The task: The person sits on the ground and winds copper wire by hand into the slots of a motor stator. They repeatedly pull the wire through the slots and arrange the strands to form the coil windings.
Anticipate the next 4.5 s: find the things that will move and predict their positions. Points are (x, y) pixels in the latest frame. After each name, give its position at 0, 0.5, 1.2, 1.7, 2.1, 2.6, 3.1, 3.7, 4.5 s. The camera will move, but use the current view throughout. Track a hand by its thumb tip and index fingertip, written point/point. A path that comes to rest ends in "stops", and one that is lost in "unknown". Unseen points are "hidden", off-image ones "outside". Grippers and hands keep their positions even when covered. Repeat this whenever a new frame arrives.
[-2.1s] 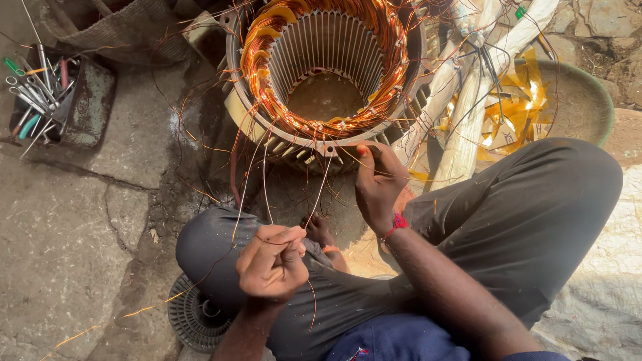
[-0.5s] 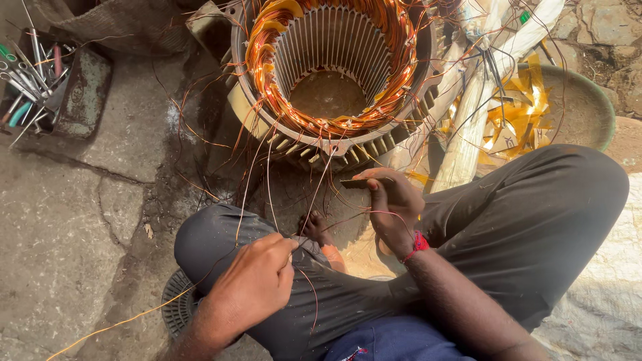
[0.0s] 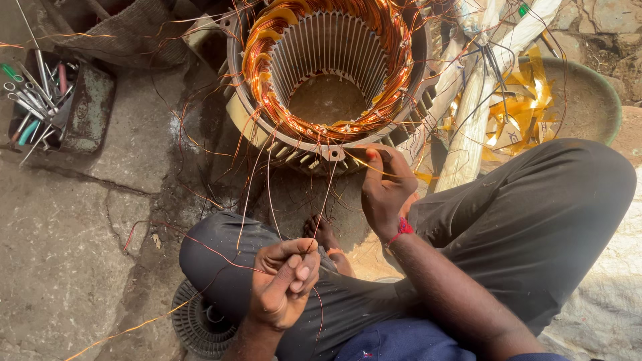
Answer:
flat metal scraper blade: (357, 149) (344, 241) (385, 169) (360, 175) (353, 152) (341, 236) (316, 225) (324, 220) (370, 165)
reddish copper lead wire: (313, 239) (305, 248) (301, 239) (305, 215) (293, 233) (298, 241) (301, 242) (304, 243) (285, 215)
left hand: (299, 261)/(311, 243) (293, 273)/(303, 251) (295, 270)/(295, 242) (301, 238)/(305, 231) (268, 229)/(271, 231) (271, 249)/(280, 250) (273, 253)/(277, 254) (358, 308)/(361, 295) (283, 244)/(293, 228)
right hand: (373, 165)/(368, 160) (348, 199)/(349, 201) (392, 172)/(385, 170) (369, 171)/(362, 170) (365, 160)/(359, 154) (345, 214)/(340, 205) (335, 218)/(339, 214) (314, 222)/(321, 216) (379, 165)/(371, 163)

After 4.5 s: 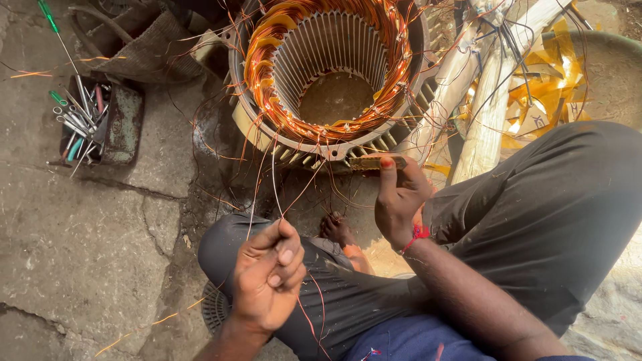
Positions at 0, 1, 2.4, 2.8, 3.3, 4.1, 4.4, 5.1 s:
flat metal scraper blade: (369, 162) (334, 248) (307, 240) (368, 159) (367, 170) (357, 168) (343, 161) (335, 220)
reddish copper lead wire: (283, 216) (304, 253) (289, 243) (294, 242) (297, 254) (302, 245) (309, 246) (306, 255)
left hand: (283, 244)/(290, 228) (308, 280)/(312, 260) (294, 272)/(296, 249) (302, 274)/(297, 254) (297, 273)/(279, 239) (295, 247)/(293, 239) (284, 248)/(289, 248) (294, 258)/(291, 254)
right hand: (378, 162)/(371, 161) (338, 215)/(342, 214) (313, 243)/(310, 236) (376, 165)/(372, 159) (378, 165)/(373, 164) (368, 162)/(361, 161) (357, 169)/(355, 168) (344, 196)/(340, 201)

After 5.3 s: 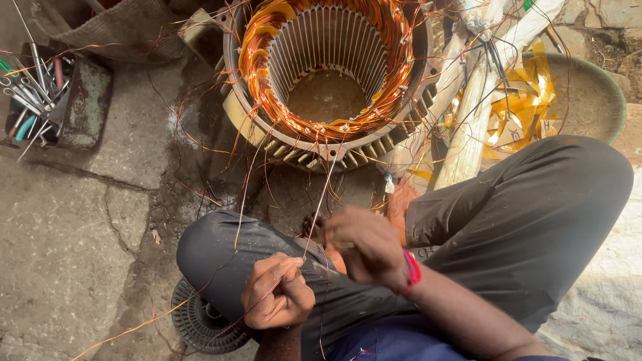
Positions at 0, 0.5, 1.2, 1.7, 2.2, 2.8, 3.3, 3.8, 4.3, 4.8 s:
flat metal scraper blade: (347, 207) (378, 172) (357, 155) (328, 247) (366, 172) (356, 172) (346, 157) (345, 256) (364, 216) (378, 184)
reddish copper lead wire: (304, 259) (301, 256) (302, 243) (292, 250) (323, 235) (324, 247) (287, 237) (295, 244) (321, 237) (317, 179)
golden copper lead wire: (377, 160) (377, 160) (377, 160) (377, 160) (377, 160) (377, 160) (377, 160) (377, 160) (377, 160) (344, 211)
left hand: (290, 262)/(288, 258) (293, 256)/(289, 246) (286, 262)/(305, 263) (281, 276)/(292, 264) (315, 258)/(316, 242) (307, 279)/(326, 255) (275, 233)/(274, 220) (289, 253)/(285, 240) (305, 260)/(317, 249) (330, 189)/(335, 188)
right hand: (337, 211)/(335, 211) (380, 171)/(375, 168) (372, 161)/(368, 157) (333, 229)/(333, 236) (375, 171)/(369, 169) (368, 168)/(362, 168) (356, 164)/(356, 161) (350, 237)/(354, 236) (373, 213)/(376, 204) (380, 174)/(373, 172)

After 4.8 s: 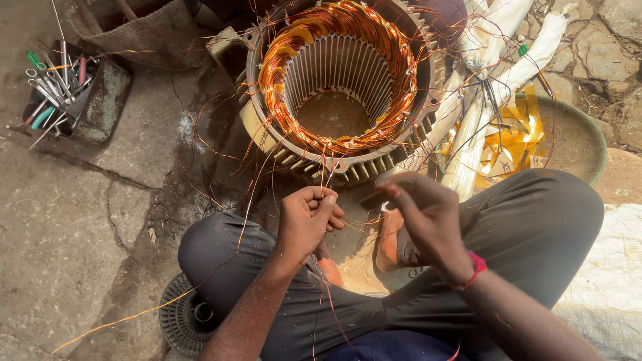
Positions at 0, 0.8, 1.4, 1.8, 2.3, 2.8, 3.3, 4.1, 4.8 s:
flat metal scraper blade: (377, 198) (347, 166) (337, 186) (360, 226) (343, 247) (330, 247) (367, 180) (346, 169) (303, 238)
reddish copper lead wire: (321, 188) (310, 214) stops
golden copper lead wire: (343, 221) (331, 222) (318, 248) (312, 254) (308, 257) (300, 256) (304, 260) (302, 260) (303, 252)
left hand: (331, 199)/(336, 199) (329, 241)/(348, 237) (315, 270)/(334, 261) (309, 276)/(331, 272) (302, 281)/(320, 277) (287, 285)/(305, 277) (278, 279)/(293, 276) (294, 288)/(301, 275) (289, 287)/(298, 264)
right hand: (379, 188)/(373, 186) (363, 170)/(357, 159) (353, 191)/(350, 190) (375, 209)/(371, 210) (345, 228)/(345, 229) (338, 232)/(343, 236) (377, 176)/(373, 171) (352, 206)/(350, 204) (304, 245)/(296, 236)

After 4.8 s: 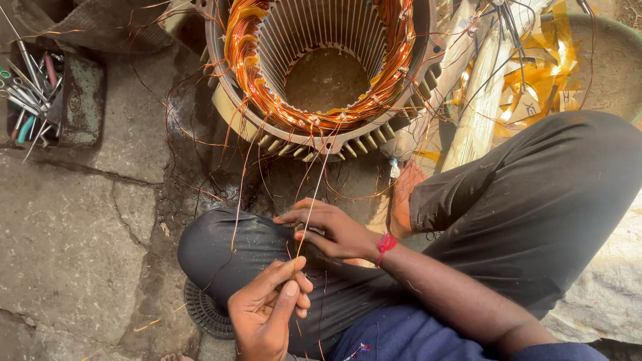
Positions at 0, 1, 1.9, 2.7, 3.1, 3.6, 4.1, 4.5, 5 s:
flat metal scraper blade: (304, 229) hidden (340, 174) (335, 171) (332, 169) (367, 177) (351, 141) (314, 215) (312, 200)
golden copper lead wire: (298, 256) (277, 237) (297, 260) (294, 264) (296, 264) (295, 250) (299, 242) (292, 249) (297, 259)
left hand: (294, 285)/(300, 259) (277, 243)/(272, 243) (289, 262)/(283, 257) (287, 267)/(277, 267) (291, 267)/(285, 263) (288, 267)/(291, 256) (292, 268)/(296, 258) (291, 275)/(296, 260) (291, 279)/(299, 267)
right hand: (305, 236)/(296, 227) (312, 230)/(309, 218) (350, 156)/(341, 159) (336, 203)/(334, 208) (348, 191)/(345, 198) (378, 166)/(374, 161) (374, 147)/(366, 146) (332, 202)/(326, 203) (334, 199)/(326, 205)

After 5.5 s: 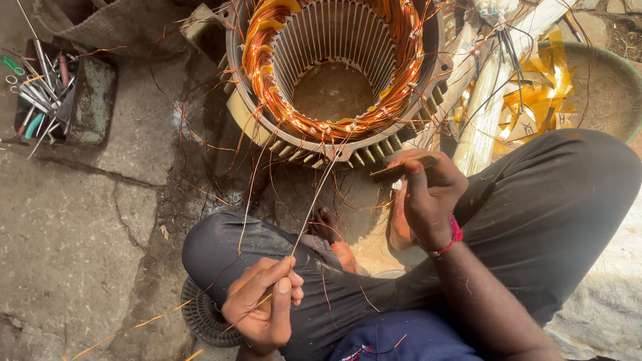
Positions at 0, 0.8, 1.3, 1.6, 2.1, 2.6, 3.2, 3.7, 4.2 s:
flat metal scraper blade: (395, 170) (370, 167) (328, 250) (322, 255) hidden hidden (369, 169) (351, 154) (354, 162)
golden copper lead wire: (292, 256) (264, 212) (287, 256) (289, 260) (297, 268) (296, 269) (293, 260) (292, 265) (300, 278)
left hand: (285, 278)/(291, 261) (259, 221)/(261, 217) (261, 253)/(264, 245) (275, 259)/(276, 255) (283, 275)/(283, 270) (286, 276)/(284, 271) (283, 274)/(296, 267) (294, 301)/(298, 273) (294, 296)/(304, 281)
right hand: (397, 168)/(390, 165) (381, 158)/(375, 156) (334, 213)/(326, 212) (342, 205)/(339, 205) (344, 172)/(339, 169) (353, 165)/(352, 162) (378, 161)/(372, 157) (368, 155)/(362, 151) (367, 162)/(357, 162)

